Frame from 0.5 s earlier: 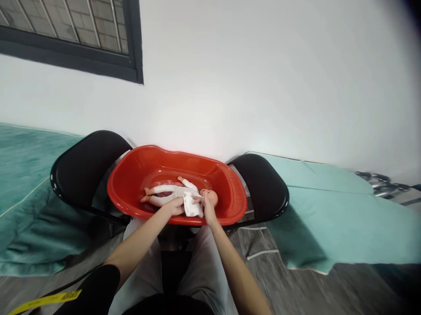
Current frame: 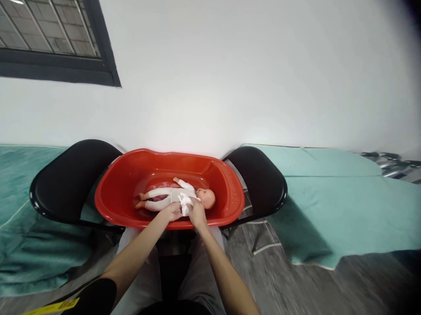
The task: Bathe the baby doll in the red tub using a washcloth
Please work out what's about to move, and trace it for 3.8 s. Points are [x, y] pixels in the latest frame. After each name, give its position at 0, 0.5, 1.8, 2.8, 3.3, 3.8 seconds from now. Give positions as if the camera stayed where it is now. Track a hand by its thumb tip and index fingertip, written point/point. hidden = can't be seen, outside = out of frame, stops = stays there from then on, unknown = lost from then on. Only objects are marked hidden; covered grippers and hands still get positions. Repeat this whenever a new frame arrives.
right hand: [188, 204]/[184, 197] [195, 202]/[192, 195] [194, 203]/[194, 197] [192, 202]/[192, 198] [191, 204]/[192, 199] [189, 205]/[189, 202]

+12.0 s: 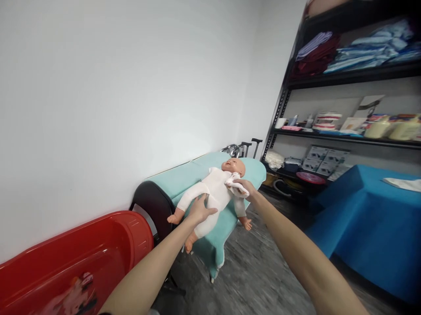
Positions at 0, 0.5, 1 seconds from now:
left hand: [218, 209]/[207, 192] [222, 202]/[213, 192] [218, 198]/[210, 189]

